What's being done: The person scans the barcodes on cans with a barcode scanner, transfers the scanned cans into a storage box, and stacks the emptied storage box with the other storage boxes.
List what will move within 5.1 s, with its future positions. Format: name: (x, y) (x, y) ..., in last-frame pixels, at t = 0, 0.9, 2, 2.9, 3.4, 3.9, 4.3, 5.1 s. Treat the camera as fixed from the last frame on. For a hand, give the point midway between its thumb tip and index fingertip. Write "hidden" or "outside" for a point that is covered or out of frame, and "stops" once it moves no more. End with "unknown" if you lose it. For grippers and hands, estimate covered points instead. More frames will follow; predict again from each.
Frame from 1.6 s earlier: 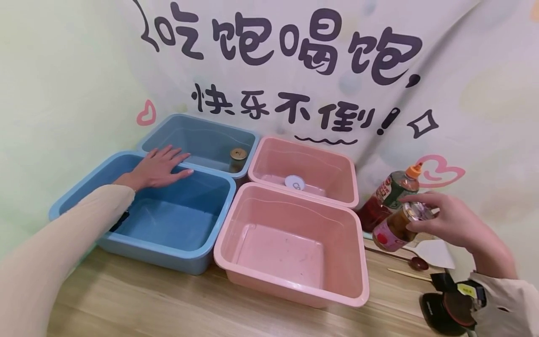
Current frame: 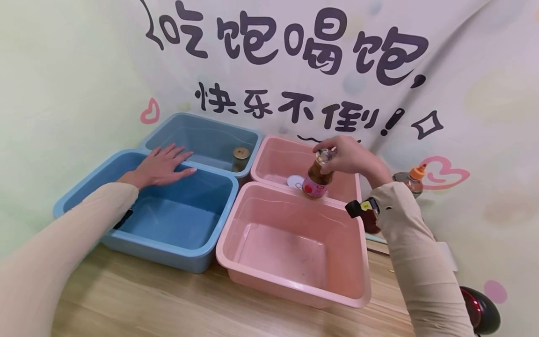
glass jar with pink label: (319, 175) (275, 150) (235, 153) (231, 166) (229, 166) (229, 167) (230, 167) (234, 169)
right hand: (318, 161) (271, 135) (229, 141) (225, 162) (225, 163) (225, 164) (225, 167) (229, 158)

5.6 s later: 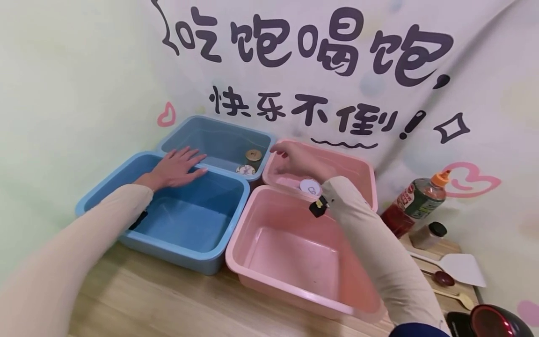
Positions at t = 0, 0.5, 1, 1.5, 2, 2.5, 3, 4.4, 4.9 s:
empty pink storage box: (300, 253) (300, 253) (300, 253) (300, 253) (300, 253) (300, 253) (307, 253) (315, 257) (319, 256)
left hand: (205, 164) (205, 164) (204, 165) (206, 165) (206, 167) (209, 149) (244, 156) (271, 228) (270, 222)
right hand: (270, 162) (310, 186) (358, 215) (369, 244) (371, 247) (374, 248) (382, 250) (392, 256) (401, 255)

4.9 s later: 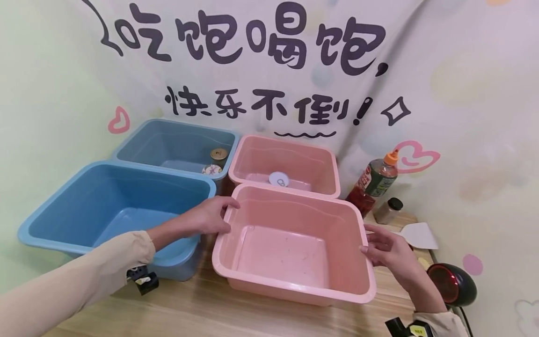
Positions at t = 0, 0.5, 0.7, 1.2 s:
empty pink storage box: (291, 245) (302, 231) (294, 216) (227, 189)
left hand: (235, 219) (230, 190) (216, 163) (154, 130)
right hand: (360, 234) (394, 215) (403, 200) (339, 166)

